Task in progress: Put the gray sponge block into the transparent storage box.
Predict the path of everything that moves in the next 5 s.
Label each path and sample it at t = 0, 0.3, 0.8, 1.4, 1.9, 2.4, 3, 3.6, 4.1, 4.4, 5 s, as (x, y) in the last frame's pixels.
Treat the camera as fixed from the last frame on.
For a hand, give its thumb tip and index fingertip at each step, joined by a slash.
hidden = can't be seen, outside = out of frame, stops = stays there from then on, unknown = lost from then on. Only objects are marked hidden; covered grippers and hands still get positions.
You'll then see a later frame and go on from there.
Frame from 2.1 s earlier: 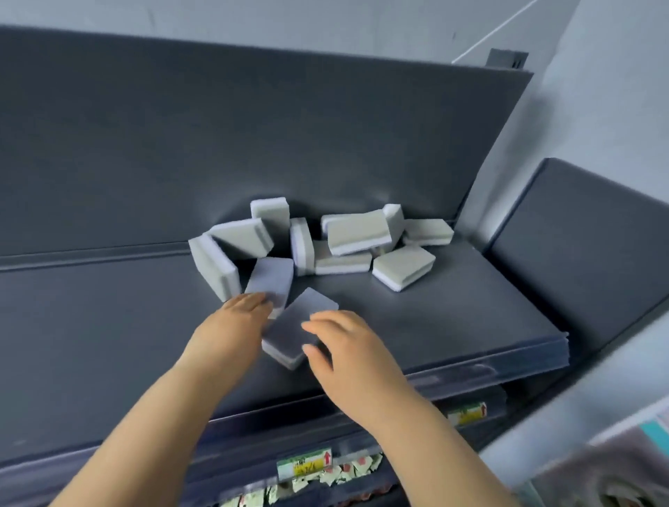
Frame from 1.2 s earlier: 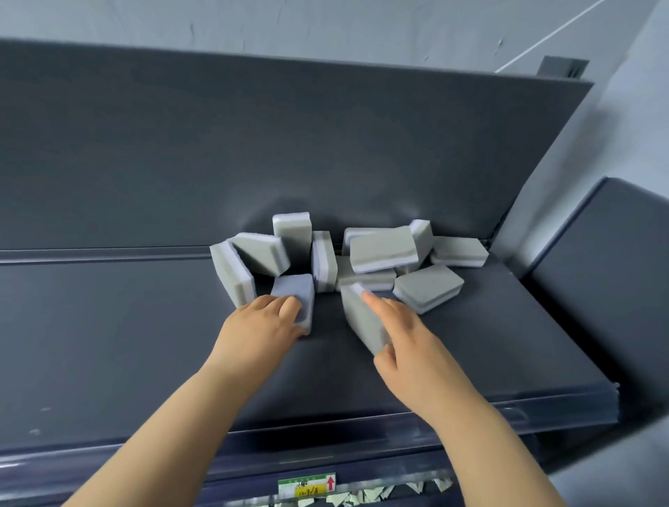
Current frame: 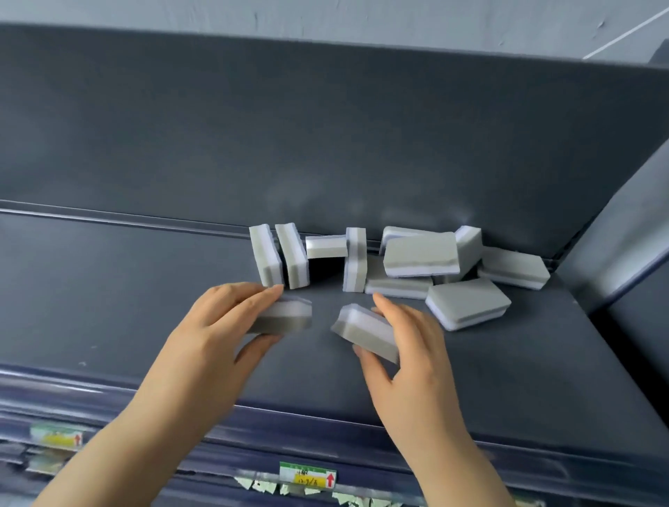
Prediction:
gray sponge block: (280, 316) (142, 347) outside outside outside outside outside outside outside outside outside
gray sponge block: (368, 332) (241, 346) outside outside outside outside outside outside outside outside outside
left hand: (274, 333)/(275, 288) (141, 361)/(151, 307) outside outside outside outside outside outside outside outside outside
right hand: (357, 346)/(375, 295) (231, 365)/(244, 302) outside outside outside outside outside outside outside outside outside

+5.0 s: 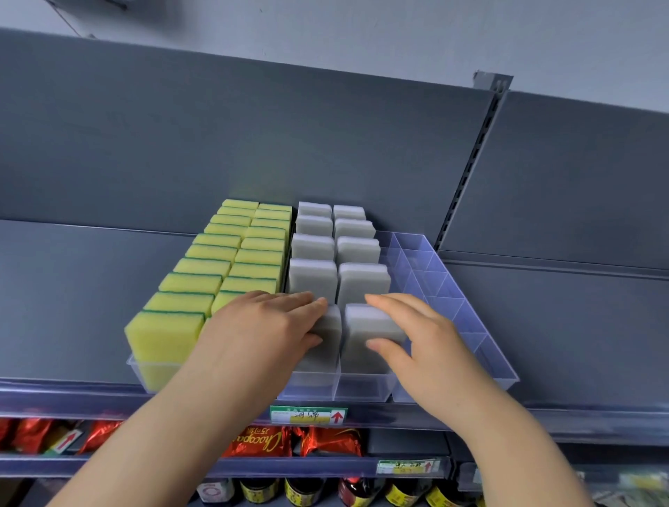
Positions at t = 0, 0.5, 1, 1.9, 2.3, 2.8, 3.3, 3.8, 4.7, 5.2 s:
gray sponge block: (322, 343) (303, 334) stops
left hand: (307, 347)/(312, 315) (331, 331)/(325, 310) (561, 376)/(546, 345) outside outside outside outside outside outside outside
right hand: (366, 332)/(358, 286) (366, 335)/(363, 277) (598, 403)/(584, 342) outside outside outside outside outside outside outside

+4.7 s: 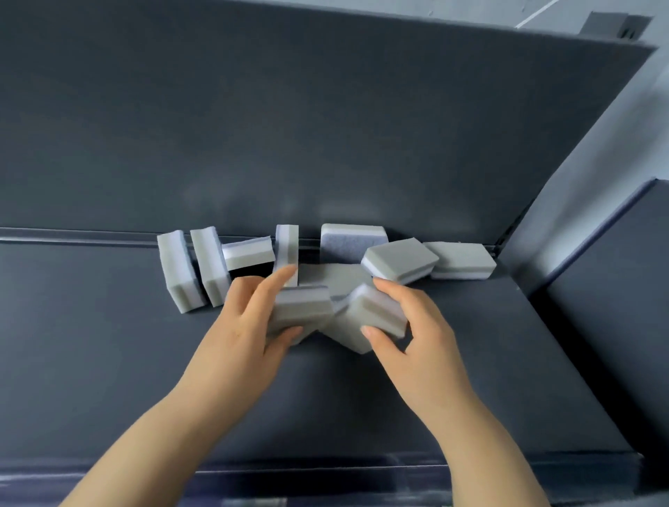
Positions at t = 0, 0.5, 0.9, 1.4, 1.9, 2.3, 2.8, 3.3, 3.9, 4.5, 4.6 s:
gray sponge block: (299, 310) (59, 349) outside outside outside outside outside outside outside outside outside
gray sponge block: (365, 318) (164, 327) outside outside outside outside outside outside outside outside outside
left hand: (298, 328)/(298, 269) (60, 377)/(55, 318) outside outside outside outside outside outside outside outside outside
right hand: (363, 326)/(369, 281) (153, 346)/(148, 293) outside outside outside outside outside outside outside outside outside

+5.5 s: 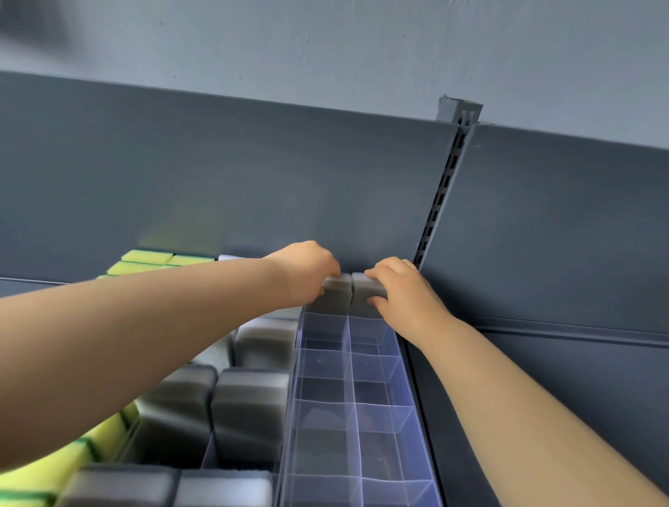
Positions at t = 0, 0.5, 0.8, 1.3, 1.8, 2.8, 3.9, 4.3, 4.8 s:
left hand: (323, 281)/(335, 273) (370, 287)/(379, 275) (587, 399)/(597, 363) outside outside outside outside outside outside
right hand: (368, 292)/(365, 267) (391, 295)/(387, 262) (602, 417)/(583, 355) outside outside outside outside outside outside

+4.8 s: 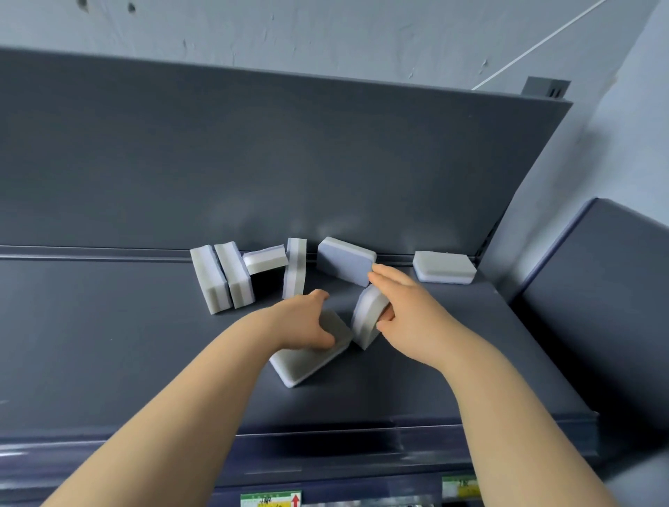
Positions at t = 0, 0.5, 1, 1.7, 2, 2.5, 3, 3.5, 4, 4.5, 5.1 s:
gray sponge block: (309, 350) (311, 306) (111, 356) outside outside outside outside outside outside outside outside
gray sponge block: (370, 315) (379, 307) (197, 345) outside outside outside outside outside outside outside outside
left hand: (329, 340)/(327, 289) (323, 309)/(312, 272) (129, 369)/(123, 314) outside outside outside outside outside outside outside outside
right hand: (382, 313)/(366, 269) (366, 319)/(375, 288) (188, 361)/(201, 317) outside outside outside outside outside outside outside outside

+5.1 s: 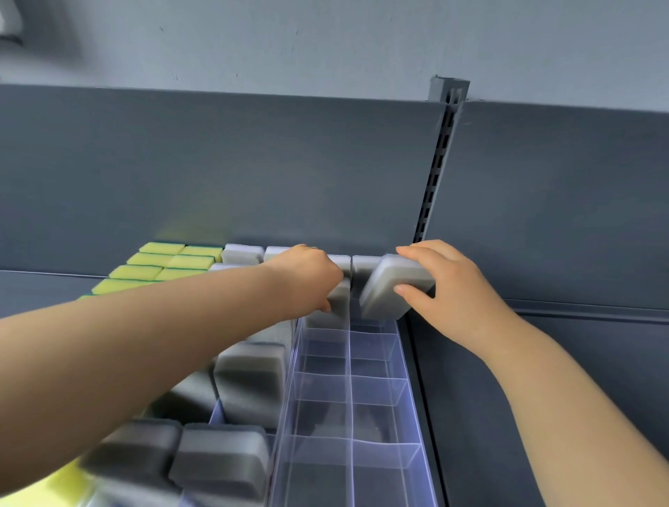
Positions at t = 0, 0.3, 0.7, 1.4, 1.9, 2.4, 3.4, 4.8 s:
gray sponge block: (395, 286) (386, 291) (372, 309) (371, 306) (371, 306) (371, 306) hidden hidden
left hand: (334, 298)/(325, 281) (328, 285)/(317, 285) (318, 287)/(316, 289) (326, 285)/(330, 279) (331, 280)/(332, 274) (371, 372)/(371, 352) outside outside
right hand: (398, 281)/(395, 242) (387, 281)/(382, 257) (370, 301)/(369, 278) (373, 311)/(373, 281) (375, 310)/(377, 279) (366, 372)/(363, 320) unknown

